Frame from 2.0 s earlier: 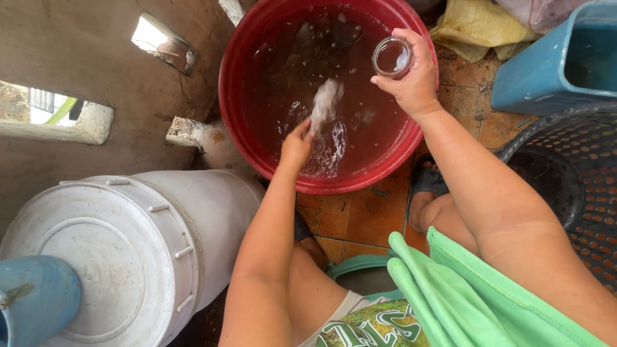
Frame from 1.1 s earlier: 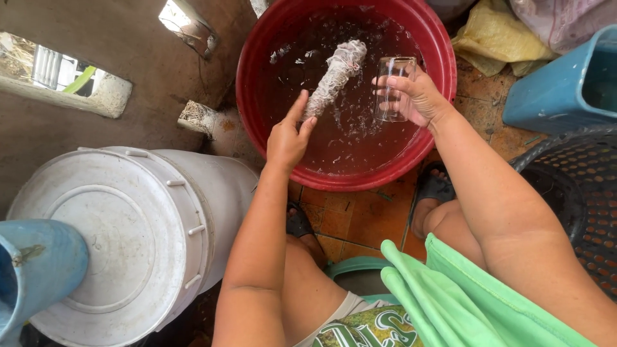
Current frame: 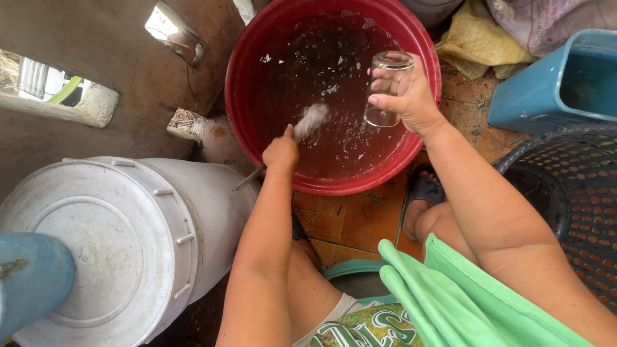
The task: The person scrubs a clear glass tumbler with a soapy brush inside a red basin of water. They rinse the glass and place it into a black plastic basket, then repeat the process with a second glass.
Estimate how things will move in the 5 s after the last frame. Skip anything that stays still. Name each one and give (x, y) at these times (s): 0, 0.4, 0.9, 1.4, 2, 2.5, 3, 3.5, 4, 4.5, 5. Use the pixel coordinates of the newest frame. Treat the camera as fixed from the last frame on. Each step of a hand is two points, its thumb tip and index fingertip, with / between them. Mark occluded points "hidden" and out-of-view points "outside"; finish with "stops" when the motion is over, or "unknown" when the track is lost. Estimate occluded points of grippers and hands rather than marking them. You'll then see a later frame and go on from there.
white string bottle brush: (304, 128) (324, 96) (336, 86) (327, 87) (360, 102) (339, 87) (340, 105) (335, 102) (343, 98) (338, 109) (357, 125)
clear glass tumbler: (388, 89) (395, 83) (381, 87) (388, 85) (375, 95) (379, 92) (408, 62) (433, 50) (411, 59) (374, 90) (394, 93)
left hand: (284, 151)/(289, 125) (309, 123)/(307, 108) (323, 118)/(316, 90) (307, 116)/(303, 92) (335, 124)/(335, 99) (317, 115)/(320, 92) (313, 122)/(315, 101) (310, 123)/(310, 102) (313, 127)/(317, 102) (316, 131)/(311, 110) (336, 134)/(355, 146)
right hand: (372, 101)/(389, 60) (381, 85)/(400, 58) (363, 101)/(383, 50) (379, 102)/(381, 44) (361, 108)/(374, 54) (368, 111)/(385, 58) (393, 79)/(425, 30) (434, 64)/(453, 26) (426, 40)/(425, 42) (416, 38)/(391, 63) (454, 37)/(402, 65)

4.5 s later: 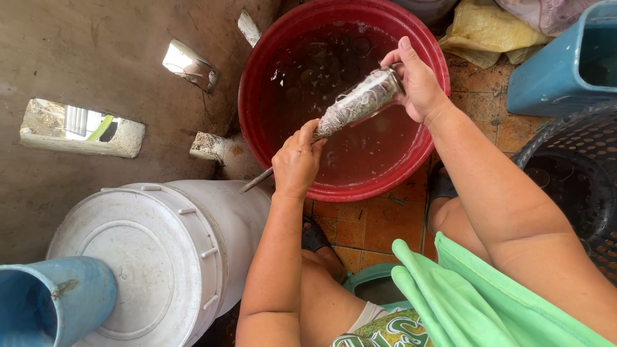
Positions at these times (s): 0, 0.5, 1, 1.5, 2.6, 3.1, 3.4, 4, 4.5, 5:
white string bottle brush: (339, 117) (359, 130) (358, 123) (360, 124) (368, 129) (352, 130) (356, 128) (360, 124) (357, 125) (363, 124)
clear glass tumbler: (371, 94) (388, 96) (391, 103) (388, 94) (399, 93) (387, 105) (385, 94) (391, 90) (384, 97) (391, 91)
left hand: (322, 140)/(314, 121) (339, 141)/(360, 150) (343, 141)/(335, 121) (351, 155)/(343, 139) (349, 138)/(346, 156) (330, 142)/(337, 134) (336, 140)/(335, 157) (341, 135)/(339, 155) (338, 136)/(334, 155) (343, 135)/(335, 153)
right hand: (405, 40)/(386, 67) (438, 36)/(392, 69) (407, 43)/(386, 77) (417, 34)/(390, 65) (425, 44)/(398, 65) (419, 64)/(374, 62) (416, 65)/(383, 48) (417, 72)/(389, 49) (405, 84)/(379, 59) (414, 73)/(381, 50)

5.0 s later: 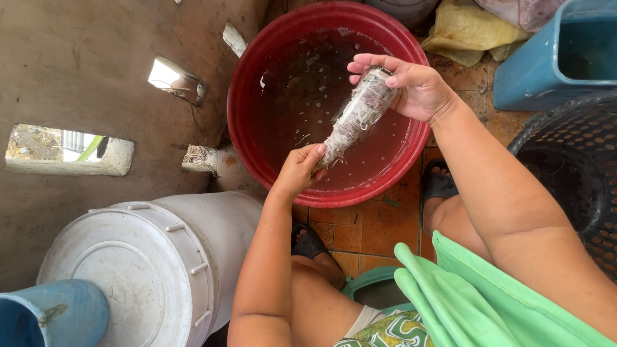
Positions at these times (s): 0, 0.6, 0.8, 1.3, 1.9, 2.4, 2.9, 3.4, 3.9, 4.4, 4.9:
white string bottle brush: (344, 134) (353, 130) (371, 116) (371, 140) (367, 139) (375, 135) (379, 132) (329, 143) (250, 109) (258, 105) (270, 101)
clear glass tumbler: (367, 101) (376, 102) (404, 87) (423, 128) (408, 122) (418, 114) (409, 111) (387, 100) (376, 125) (323, 117) (363, 119)
left hand: (324, 146)/(319, 164) (334, 148)/(339, 136) (344, 138)/(356, 140) (345, 154)/(355, 161) (344, 155)/(353, 155) (354, 153)/(358, 139) (356, 151)/(366, 148) (312, 163)/(311, 154) (257, 138)/(244, 125) (261, 133)/(249, 118) (279, 132)/(264, 117)
right hand: (388, 83)/(356, 61) (387, 72)/(371, 72) (427, 55)/(395, 29) (439, 98)/(414, 67) (429, 98)/(406, 73) (435, 84)/(418, 81) (425, 76)/(403, 92) (392, 85)/(391, 93) (375, 112)/(388, 120) (314, 130)/(332, 106) (357, 123)/(390, 92)

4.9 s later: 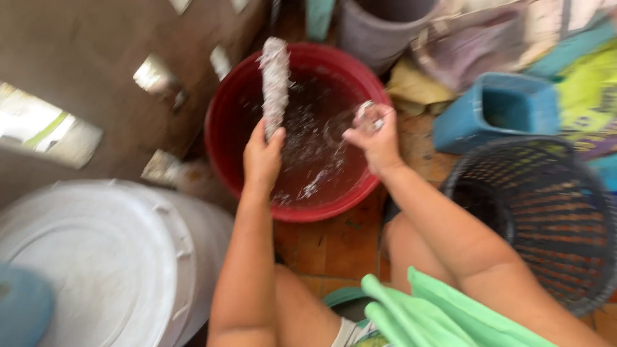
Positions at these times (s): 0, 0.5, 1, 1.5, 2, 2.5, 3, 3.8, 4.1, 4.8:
white string bottle brush: (275, 101) (355, 121) (348, 124) (305, 103) (334, 106) (323, 121) (322, 123) (256, 125) (257, 145) (279, 117)
clear glass tumbler: (355, 123) (370, 126) (370, 117) (378, 115) (561, 160) (496, 190) (482, 185) (472, 188) stops
left hand: (280, 128)/(264, 116) (338, 141)/(332, 124) (332, 140)/(327, 124) (298, 129)/(290, 117) (331, 129)/(321, 118) (324, 137)/(308, 131) (321, 139)/(309, 133) (256, 152)/(245, 129) (258, 170)/(248, 155) (275, 128)/(272, 128)
right hand: (344, 131)/(372, 110) (355, 138)/(376, 113) (354, 125)/(375, 100) (374, 124)/(396, 94) (558, 162)/(590, 164) (488, 191)/(505, 189) (476, 192)/(497, 182) (342, 165)/(339, 143) (306, 231)/(300, 214) (327, 208)/(319, 189)

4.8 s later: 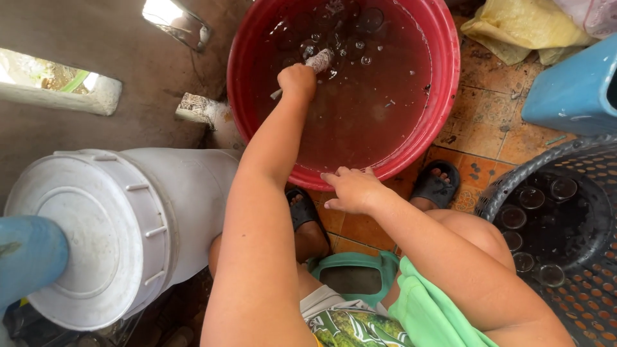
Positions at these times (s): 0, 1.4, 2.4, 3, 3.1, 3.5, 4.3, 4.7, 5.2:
white string bottle brush: (313, 66) (329, 131) (329, 137) (319, 97) (317, 84) (309, 104) (322, 106) (328, 132) (346, 111)
clear glass tumbler: hidden (360, 125) (371, 123) (377, 108) (372, 108) (375, 108) (365, 109) (373, 99) (377, 107)
left hand: (306, 80)/(305, 78) (316, 134)/(313, 135) (322, 144)/(319, 132) (301, 116)/(304, 110) (300, 111)/(302, 110) (299, 135)/(289, 98) (312, 131)/(314, 105) (323, 142)/(321, 133) (336, 141)/(341, 115)
right hand: (325, 205)/(327, 177) (330, 208)/(330, 184) (390, 92)/(385, 102) (401, 94)/(382, 116) (396, 94)/(374, 110) (385, 107)/(362, 108) (380, 92)/(363, 97) (382, 87)/(367, 99) (390, 86)/(376, 101)

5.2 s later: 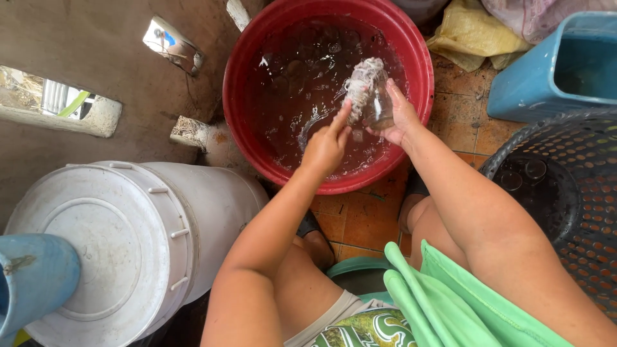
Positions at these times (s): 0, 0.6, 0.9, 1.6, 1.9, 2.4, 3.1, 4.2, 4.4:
white string bottle brush: (356, 100) (354, 98) (302, 140) (366, 102) (362, 95) (294, 131) (361, 112) (365, 108) (355, 109)
clear glass tumbler: (377, 100) (376, 107) (378, 91) (386, 96) (383, 97) (377, 91) (389, 96) (390, 94) (401, 94)
left hand: (350, 128)/(351, 105) (345, 126)/(345, 104) (303, 156)/(300, 141) (355, 133)/(358, 110) (352, 129)/(355, 103) (296, 148)/(294, 134) (342, 141)/(349, 122) (347, 132)/(350, 114) (341, 134)/(347, 116)
right hand: (389, 79)/(374, 97) (380, 84)/(369, 102) (389, 78)/(371, 89) (398, 68)/(381, 86) (397, 75)/(377, 93) (389, 73)/(370, 87) (403, 75)/(386, 88) (408, 72)/(388, 96) (413, 73)/(392, 95)

